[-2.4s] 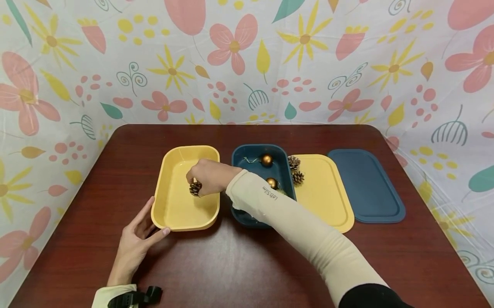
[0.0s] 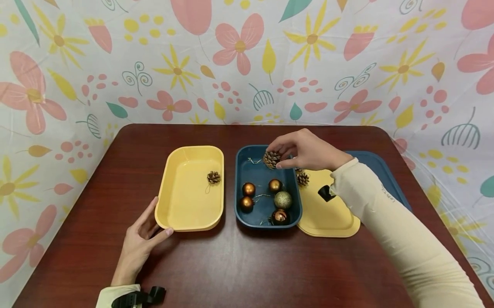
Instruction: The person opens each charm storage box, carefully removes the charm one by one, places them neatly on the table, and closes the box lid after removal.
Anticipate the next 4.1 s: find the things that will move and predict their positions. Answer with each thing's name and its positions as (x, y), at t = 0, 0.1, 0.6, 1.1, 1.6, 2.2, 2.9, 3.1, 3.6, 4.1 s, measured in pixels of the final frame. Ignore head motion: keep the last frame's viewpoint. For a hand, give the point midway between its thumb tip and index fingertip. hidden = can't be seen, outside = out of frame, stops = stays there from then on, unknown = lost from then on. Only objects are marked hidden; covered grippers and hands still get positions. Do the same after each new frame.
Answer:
brown pine cone ornament: (272, 158) (274, 158) (283, 154) (296, 153) (307, 153) (311, 157) (312, 160) stops
right hand: (279, 161) (281, 160) (292, 155) (304, 153) (315, 153) (319, 158) (319, 161) (318, 161) (318, 161) (319, 157)

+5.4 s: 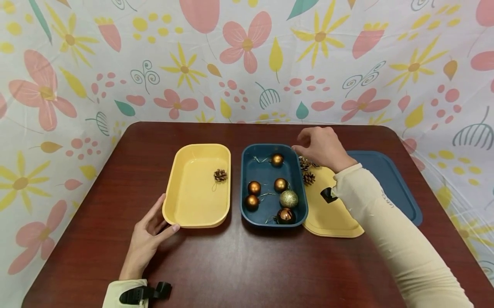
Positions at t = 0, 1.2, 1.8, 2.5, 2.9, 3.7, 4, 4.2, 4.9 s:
right hand: (304, 146) (260, 150) (241, 158) (228, 166) (224, 170) (220, 173) (222, 175) (222, 177) (225, 183)

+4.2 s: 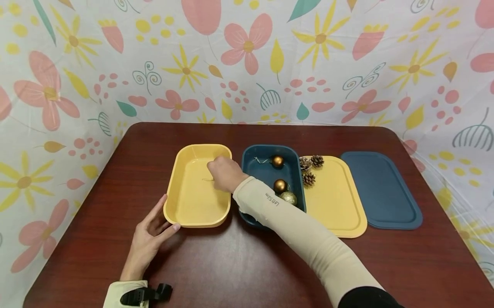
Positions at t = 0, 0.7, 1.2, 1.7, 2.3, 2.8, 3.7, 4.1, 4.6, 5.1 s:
brown pine cone ornament: hidden hidden hidden (212, 180) (211, 176) (220, 169) (253, 167) (266, 167) (281, 164) (293, 159)
right hand: (223, 177) (226, 183) (224, 181) (221, 179) (218, 179) (227, 172) (256, 170) (268, 171) (284, 168) (298, 160)

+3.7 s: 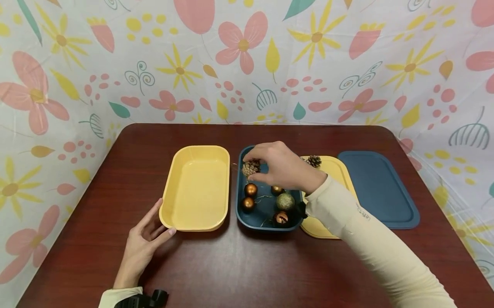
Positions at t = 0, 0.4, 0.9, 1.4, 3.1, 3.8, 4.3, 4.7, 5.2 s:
brown pine cone ornament: (250, 169) (263, 169) (278, 165) (290, 160) (318, 172) (315, 171) stops
right hand: (252, 172) (265, 173) (282, 169) (295, 161) (324, 171) (325, 171) (328, 169) (329, 171) (331, 174)

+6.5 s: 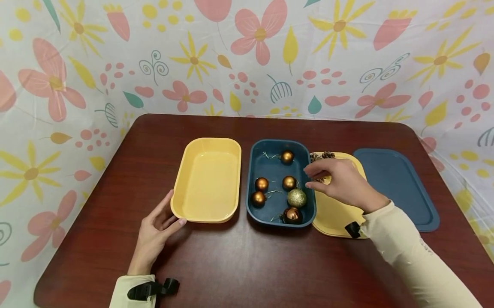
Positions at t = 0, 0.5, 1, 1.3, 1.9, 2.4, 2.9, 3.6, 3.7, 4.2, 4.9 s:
gold glitter ball ornament: (296, 198) (296, 198) (295, 198) (295, 198) (294, 197) (294, 196) (294, 193) (300, 184) (301, 182) (307, 176) (325, 164)
right hand: (314, 180) (303, 189) (298, 197) (301, 201) (301, 202) (300, 200) (298, 197) (303, 187) (304, 185) (313, 177) (332, 163)

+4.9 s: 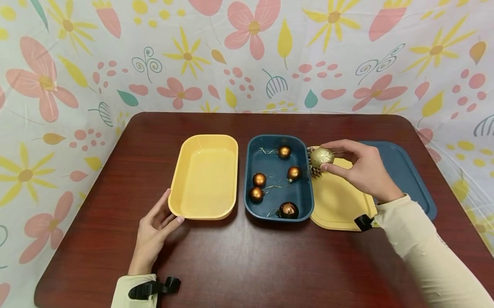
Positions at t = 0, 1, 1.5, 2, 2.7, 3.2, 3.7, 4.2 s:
gold glitter ball ornament: (322, 158) (353, 150) (364, 149) (368, 147) (370, 150) stops
right hand: (329, 158) (362, 148) (373, 146) (376, 144) (375, 147) (374, 149) (375, 149) (374, 139)

